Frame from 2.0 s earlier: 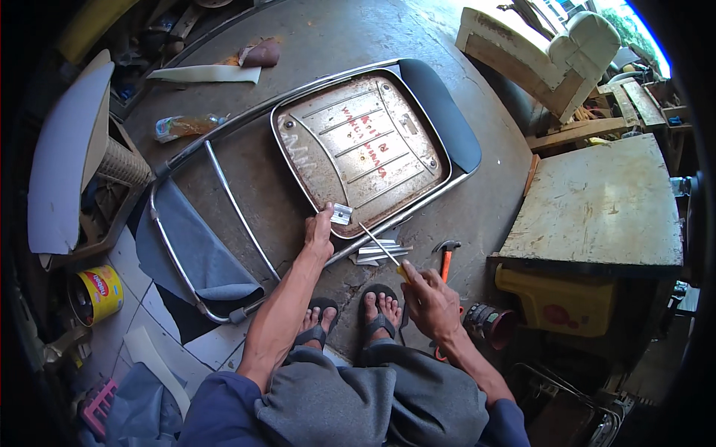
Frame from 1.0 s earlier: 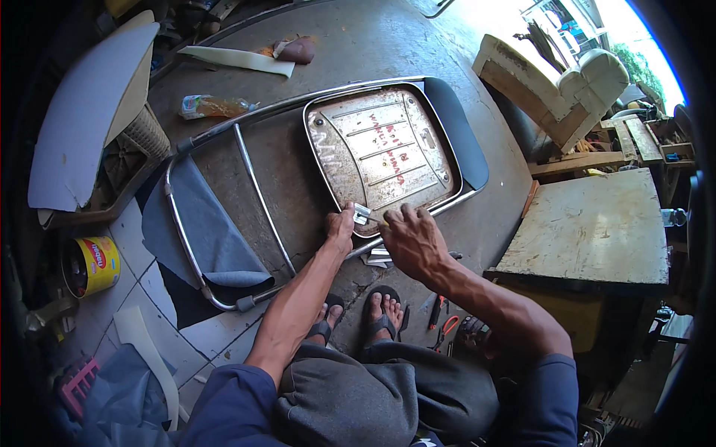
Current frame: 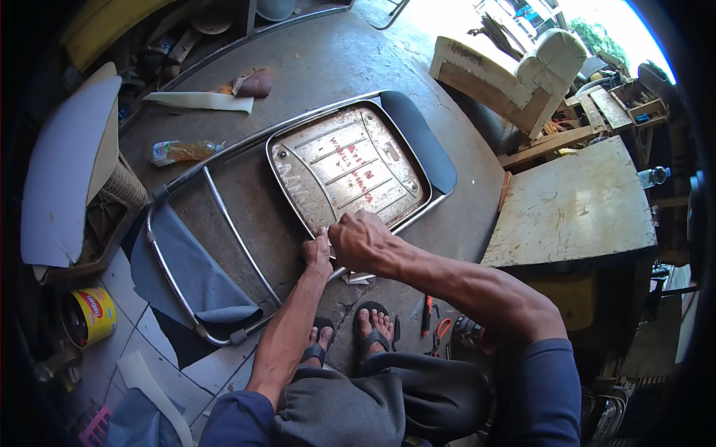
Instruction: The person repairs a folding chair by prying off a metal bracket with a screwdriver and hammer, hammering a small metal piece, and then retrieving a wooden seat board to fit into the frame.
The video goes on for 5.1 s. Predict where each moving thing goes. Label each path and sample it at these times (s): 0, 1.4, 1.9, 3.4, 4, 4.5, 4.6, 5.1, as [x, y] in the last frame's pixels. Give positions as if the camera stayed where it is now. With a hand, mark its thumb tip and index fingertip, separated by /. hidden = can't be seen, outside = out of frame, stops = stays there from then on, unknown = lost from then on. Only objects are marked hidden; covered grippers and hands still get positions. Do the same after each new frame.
yellow-handled screwdriver: hidden [347, 234] hidden [440, 191] [434, 181] [435, 178] [440, 170] [308, 142]
left hand: [325, 228]/[329, 235] [325, 228]/[329, 233] [320, 226]/[324, 237] [335, 251]/[328, 244] [335, 251]/[329, 246] [336, 246]/[329, 243] [324, 229]/[320, 228] [276, 154]/[288, 150]
right hand: [336, 243]/[346, 245] [353, 245]/[360, 240] [354, 238]/[364, 240] [457, 196]/[449, 191] [450, 177]/[445, 179] [451, 174]/[450, 168] [447, 169]/[443, 161] [320, 135]/[317, 136]

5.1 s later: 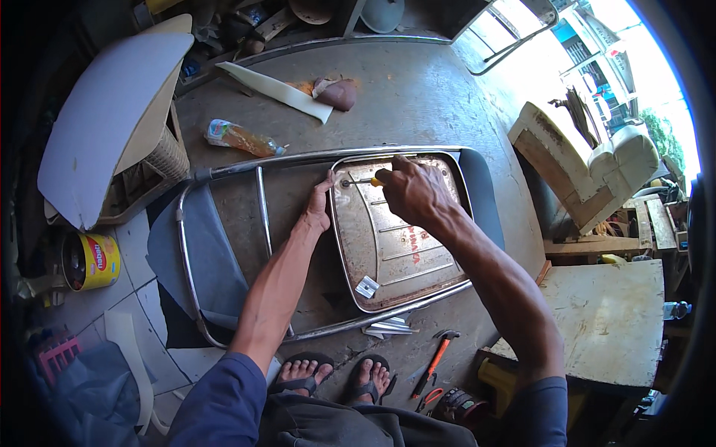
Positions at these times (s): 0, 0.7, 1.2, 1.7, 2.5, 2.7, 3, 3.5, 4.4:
chrome folding chair with dark padded seat: [352, 238] [353, 237] [350, 235] [349, 236] [350, 235] [350, 235] [354, 234] [381, 237] [607, 275]
yellow-handled screwdriver: [373, 181] [354, 178] [341, 174] [336, 176] [373, 176] [382, 176] [395, 176] [458, 252] [529, 357]
left hand: [331, 172]/[344, 172] [333, 175]/[343, 173] [336, 175]/[346, 173] [333, 174]/[345, 175] [332, 178]/[344, 176] [332, 177]/[342, 174] [324, 174]/[341, 178] [425, 238]/[412, 238] [660, 246]/[641, 224]
right hand: [389, 179]/[384, 177] [362, 170]/[368, 177] [348, 168]/[361, 172] [340, 169]/[354, 173] [330, 168]/[334, 166] [332, 162]/[336, 163] [419, 205]/[427, 195] [478, 292]/[481, 294] [625, 350]/[620, 344]

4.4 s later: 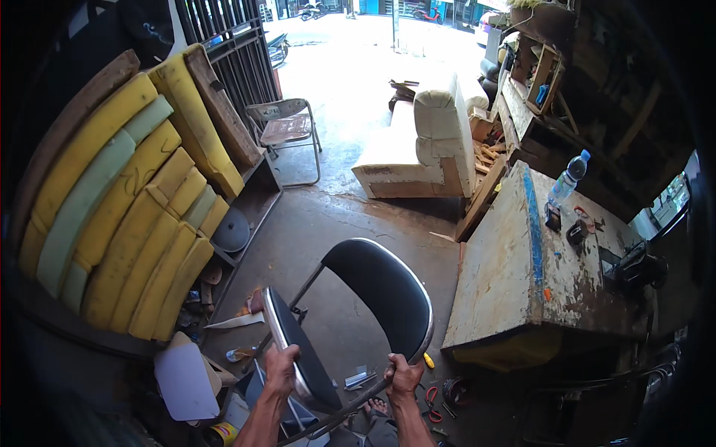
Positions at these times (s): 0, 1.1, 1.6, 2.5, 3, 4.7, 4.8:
chrome folding chair with dark padded seat: [330, 346] outside outside [360, 9] [356, 23] [403, 37] [403, 38]
left hand: [300, 350]/[298, 344] outside outside [346, 10]/[348, 12] [345, 19]/[346, 21] [403, 40]/[401, 41] [404, 40]/[401, 41]
right hand: [392, 356]/[403, 348] [560, 6]/[557, 6] outside [386, 21]/[392, 22] [384, 35]/[384, 40] [402, 43]/[405, 45] [402, 42]/[405, 45]

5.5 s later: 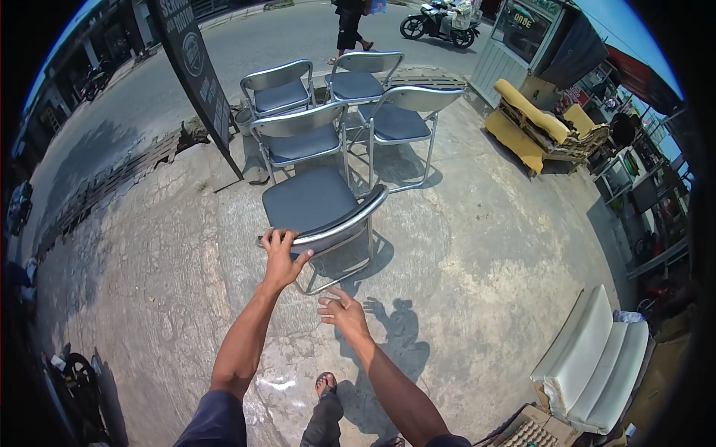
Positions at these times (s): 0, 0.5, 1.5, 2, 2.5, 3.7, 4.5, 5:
chrome folding chair with dark padded seat: [318, 218] [313, 217] [419, 439] hidden hidden hidden hidden hidden
left hand: [310, 254]/[298, 234] [263, 248]/[253, 217] outside outside outside unknown
right hand: [328, 302]/[331, 290] [411, 442]/[412, 441] outside unknown

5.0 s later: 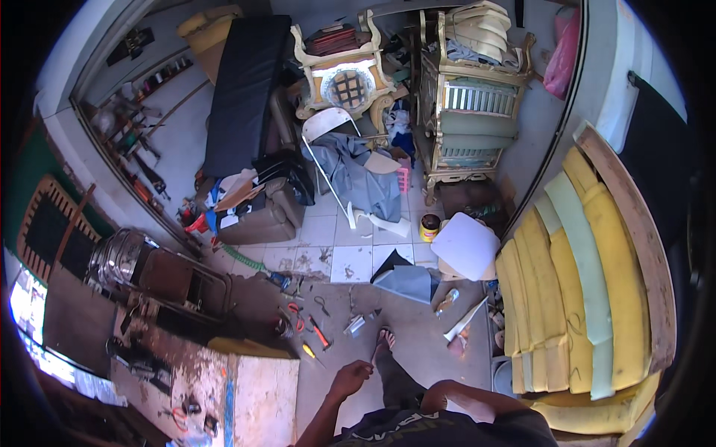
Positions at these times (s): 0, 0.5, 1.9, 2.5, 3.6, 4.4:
folding chair with bare rusty seat and white backrest: [339, 162] [339, 162] [339, 162] [339, 162] [346, 160] [366, 155]
large grey-blue vinyl sheet: [360, 179] [360, 179] [381, 158] [496, 197] [467, 214] [467, 214]
left hand: [368, 371]/[370, 368] [329, 248]/[330, 248] [373, 117]/[380, 119] [466, 141]/[475, 135] [314, 126]/[312, 130] [341, 106]/[344, 107]
right hand: [438, 423]/[424, 423] [406, 303]/[400, 308] [413, 189]/[407, 197] [501, 218]/[500, 224] [346, 193]/[352, 205] [339, 190]/[343, 204]

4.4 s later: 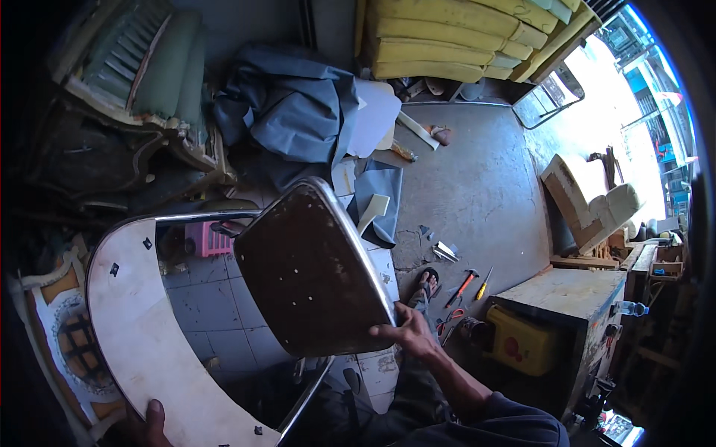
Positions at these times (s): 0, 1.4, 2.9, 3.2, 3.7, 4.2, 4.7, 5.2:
folding chair with bare rusty seat and white backrest: [263, 296] [529, 188] [462, 197] [460, 195] [467, 200] stops
wooden seat board: [382, 133] [382, 133] [382, 133] [382, 133] [379, 111] [392, 135] [427, 141] [459, 153]
white seat-shaped sheet: [371, 115] [371, 115] [371, 115] [371, 115] [372, 105] [397, 125] [397, 125] hidden
left hand: [148, 400]/[139, 382] [455, 246]/[441, 232] [416, 191]/[415, 191] [383, 148]/[384, 132] [363, 128]/[371, 117] [379, 154]/[389, 138] [412, 164]/[424, 155] [417, 163]/[413, 151]
right hand: [374, 332]/[378, 314] [549, 192]/[564, 190] [457, 222]/[461, 222] [457, 224]/[460, 222] [456, 241]/[457, 237] [460, 231]/[460, 228] [435, 213]/[435, 204] [470, 208]/[466, 204]

